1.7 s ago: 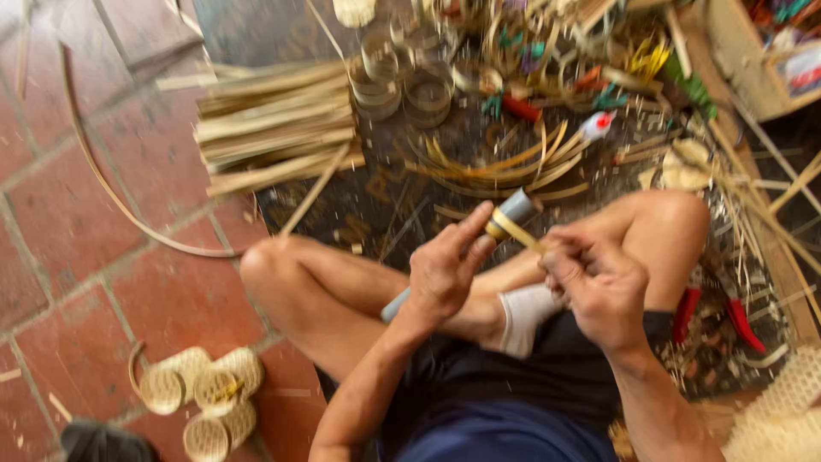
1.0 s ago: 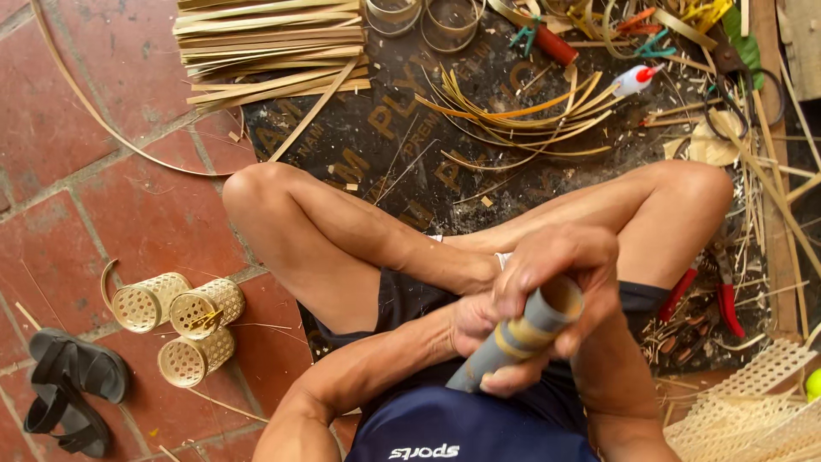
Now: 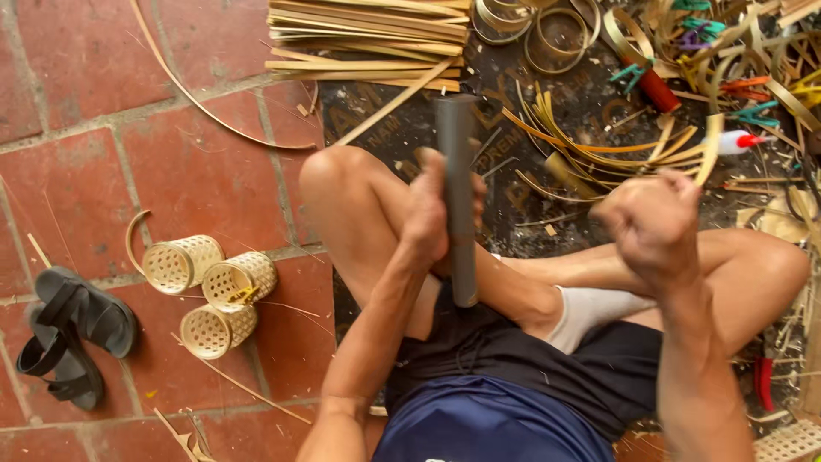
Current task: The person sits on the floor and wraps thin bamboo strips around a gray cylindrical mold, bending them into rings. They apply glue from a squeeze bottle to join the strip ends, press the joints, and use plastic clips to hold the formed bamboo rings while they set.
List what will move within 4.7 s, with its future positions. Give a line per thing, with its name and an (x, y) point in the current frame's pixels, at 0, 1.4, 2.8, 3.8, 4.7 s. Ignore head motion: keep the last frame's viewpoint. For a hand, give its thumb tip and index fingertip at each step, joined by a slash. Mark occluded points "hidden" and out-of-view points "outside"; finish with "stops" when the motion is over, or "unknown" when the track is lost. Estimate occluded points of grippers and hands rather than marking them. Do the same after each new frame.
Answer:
gray cylindrical pipe mold: (458, 199) (573, 265) (614, 440) (640, 423) (411, 195)
thin bamboo strip: (395, 103) (691, 298) (568, 375) (587, 366) (629, 174)
left hand: (426, 158)/(470, 154) (571, 230)/(583, 253) (629, 433)/(659, 446) (634, 384)/(669, 449) (361, 163)/(408, 146)
right hand: (599, 196)/(606, 213) (740, 324)/(719, 310) (715, 424)/(693, 410) (712, 458)/(694, 386) (595, 178)/(599, 177)

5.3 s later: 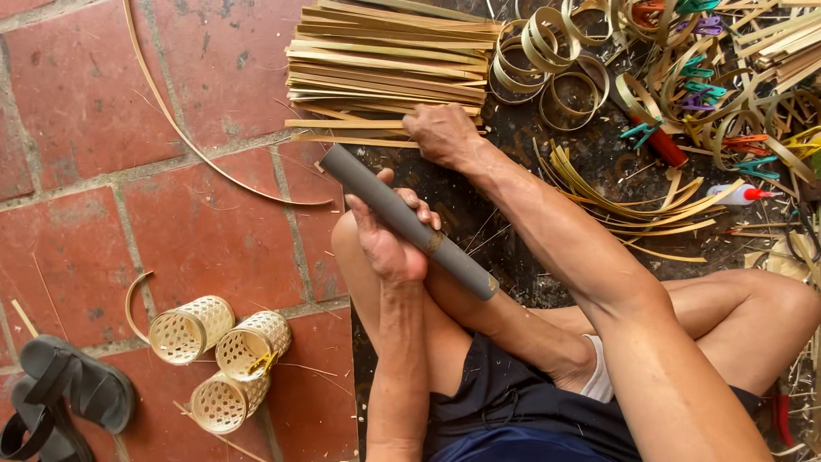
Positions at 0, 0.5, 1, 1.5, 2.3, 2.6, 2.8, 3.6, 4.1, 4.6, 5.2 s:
gray cylindrical pipe mold: (408, 222) (526, 261) (630, 355) (642, 371) (632, 385) (635, 343) (639, 357) (617, 341) outside (638, 344) (703, 452)
thin bamboo strip: (378, 124) (727, 211) (789, 459) (732, 404) (676, 336) (744, 354) (785, 402) (762, 409) outside (748, 346) (739, 417)
left hand: (346, 202)/(386, 174) (487, 219)/(535, 225) (620, 320)/(633, 342) (634, 341)/(648, 365) (614, 353)/(642, 342) (632, 361)/(632, 311) (645, 352)/(641, 334) (643, 311)/(632, 327) outside (693, 349)/(728, 303) (690, 393)/(722, 449)
right hand: (424, 126)/(422, 126) (694, 210)/(698, 188) outside outside/(813, 417) (743, 241)/(728, 247) (795, 352)/(780, 357) outside/(819, 413) outside outside/(801, 393) (785, 403)/(791, 374) (815, 448)/(807, 383)

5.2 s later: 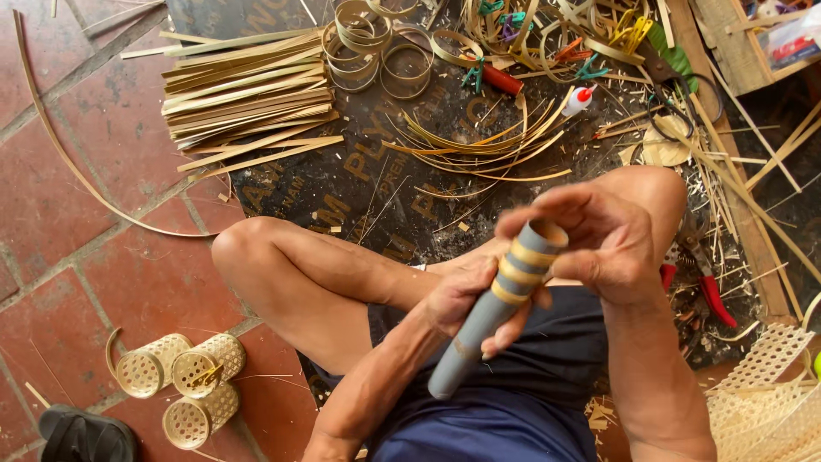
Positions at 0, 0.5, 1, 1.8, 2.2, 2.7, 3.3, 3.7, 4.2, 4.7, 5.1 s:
gray cylindrical pipe mold: (498, 308) (489, 340) (398, 227) (302, 220) (314, 215) (457, 235) (465, 255) (442, 253) (442, 256) (505, 293) (431, 242)
thin bamboo strip: (521, 267) (500, 320) (453, 216) hidden hidden hidden hidden hidden hidden hidden hidden
thin bamboo strip: (254, 144) (254, 144) (254, 144) (290, 148) (378, 158) (579, 218) (583, 273) (540, 226) (566, 283) (478, 208) (475, 241)
left hand: (490, 263)/(542, 307) (508, 298)/(523, 346) (381, 198)/(411, 208) (246, 197)/(279, 168) (268, 190)/(291, 166) (430, 198)/(479, 224) (442, 214)/(486, 237) (412, 228)/(463, 233) (423, 221)/(455, 243) (495, 281)/(500, 312) (426, 196)/(448, 223)
right hand: (562, 266)/(544, 211) (514, 299)/(502, 273) (445, 226)/(438, 202) (308, 164)/(315, 161) (395, 154)/(396, 151) (543, 215)/(544, 207) (733, 319)/(704, 298) (643, 208)/(634, 214) (686, 317)/(674, 303) (461, 140)/(444, 144) (513, 271)/(521, 248)

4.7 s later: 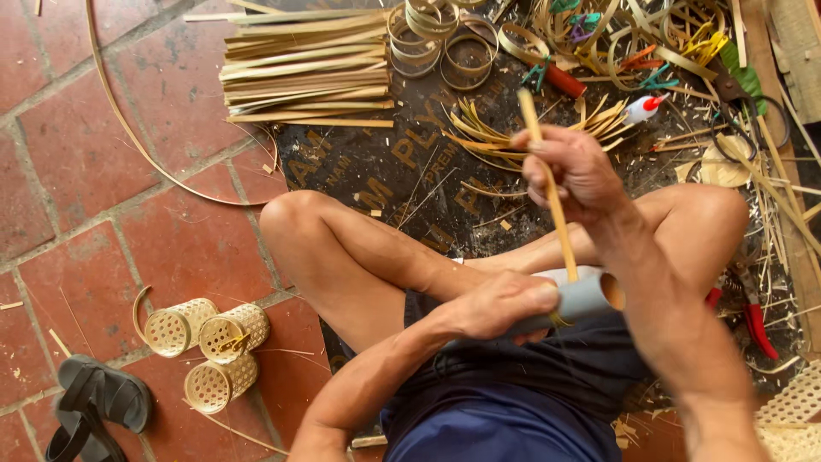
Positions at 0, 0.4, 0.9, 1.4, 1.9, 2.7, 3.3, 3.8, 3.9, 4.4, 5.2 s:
gray cylindrical pipe mold: (558, 303) (485, 242) (470, 282) (461, 234) (536, 315) (481, 283) (527, 310) (478, 246) (469, 243) (413, 212) (411, 231)
thin bamboo strip: (555, 212) (557, 242) (567, 258) (536, 197) (576, 281) (630, 364) (652, 303) (606, 220) (606, 215) (565, 204) (555, 133)
left hand: (551, 289)/(548, 322) (488, 194)/(503, 225) (531, 288)/(493, 280) (521, 220)/(485, 223) (564, 288)/(574, 340) (513, 248)/(510, 251) (564, 330)/(557, 296) (512, 249)/(503, 228) (504, 244)/(495, 221) (428, 193)/(416, 167) (383, 184)/(403, 178)
right hand: (535, 141)/(517, 143) (592, 280)/(604, 257) (554, 218)/(552, 223) (564, 227)/(556, 212) (607, 295)/(573, 253) (541, 214)/(533, 207) (561, 174)/(554, 171) (641, 182)/(629, 206) (643, 184)/(628, 196) (631, 157)/(612, 152) (594, 112)/(590, 121)

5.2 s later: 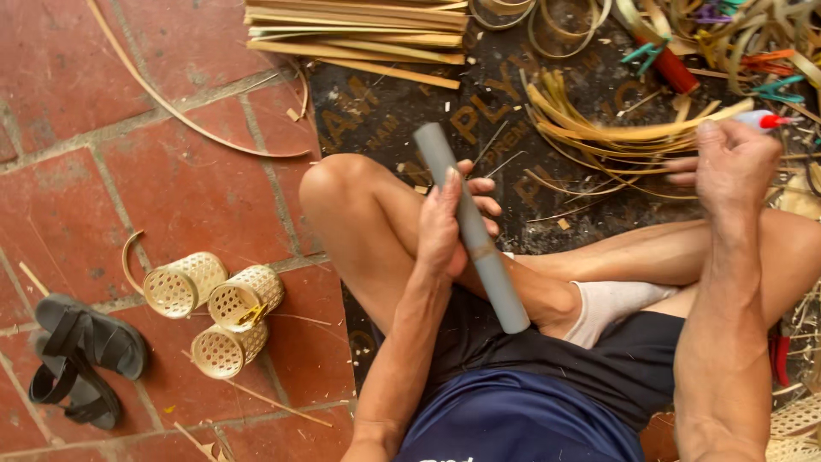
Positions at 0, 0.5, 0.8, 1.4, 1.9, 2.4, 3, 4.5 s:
gray cylindrical pipe mold: (471, 228) (462, 227) (464, 226) (550, 254) (581, 282) (585, 303) (559, 307) (562, 314)
thin bamboo strip: (641, 133) (626, 88) stops
thin bamboo strip: (382, 71) (371, 73) (421, 114) (745, 253) (782, 361) (735, 353) (577, 251) (659, 285)
left hand: (449, 172)/(468, 164) (416, 185)/(444, 168) (420, 185)/(449, 166) (529, 223)/(561, 225) (572, 245)/(592, 263) (573, 271)/(601, 287) (597, 303)/(588, 302) (604, 274)/(614, 266)
right hand: (702, 123)/(691, 130) (404, 85)/(405, 84) (433, 109)/(440, 102) (657, 228)/(659, 210) (736, 329)/(718, 311) (789, 366)/(754, 332) (605, 285)/(577, 264) (651, 285)/(649, 266)

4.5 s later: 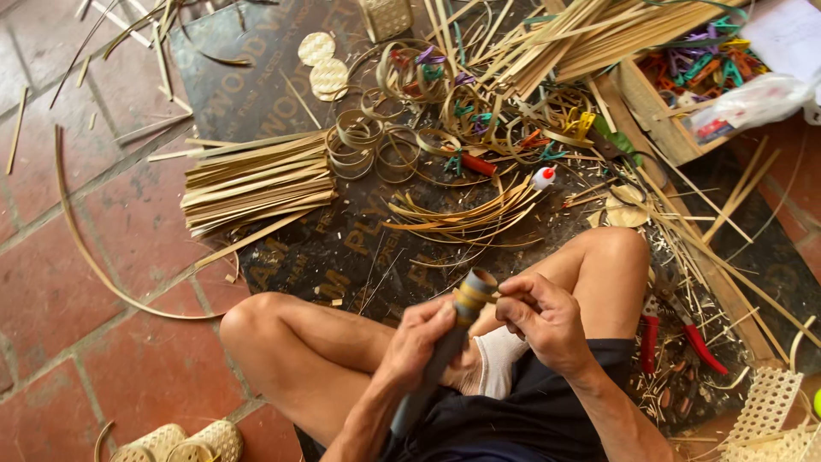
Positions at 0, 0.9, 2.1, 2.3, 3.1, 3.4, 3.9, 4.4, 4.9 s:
gray cylindrical pipe mold: (443, 353) (474, 426) (362, 303) (353, 306) (353, 303) (356, 301) (402, 297) (457, 304) (453, 318)
thin bamboo strip: (475, 296) (485, 423) (388, 213) hidden hidden hidden hidden hidden hidden
thin tan bamboo strip: (250, 239) (250, 239) (250, 239) (256, 226) (282, 193) (287, 203) stops
thin bamboo strip: hidden hidden hidden hidden (265, 160) (276, 149) (490, 195) (572, 285) (544, 316)
left hand: (453, 306)/(472, 300) (496, 357)/(520, 404) (315, 277)/(348, 255) (307, 282)/(338, 257) (304, 282)/(335, 255) (307, 278)/(337, 251) (380, 269)/(401, 259) (434, 271)/(470, 290) (432, 288)/(465, 300)
right hand: (504, 305)/(500, 291) (518, 443)/(478, 386) (373, 196)/(371, 187) (291, 221)/(293, 219) (292, 188)/(301, 188) (306, 180)/(316, 179) (477, 191)/(481, 188) (547, 280)/(555, 277) (651, 314)/(623, 304)

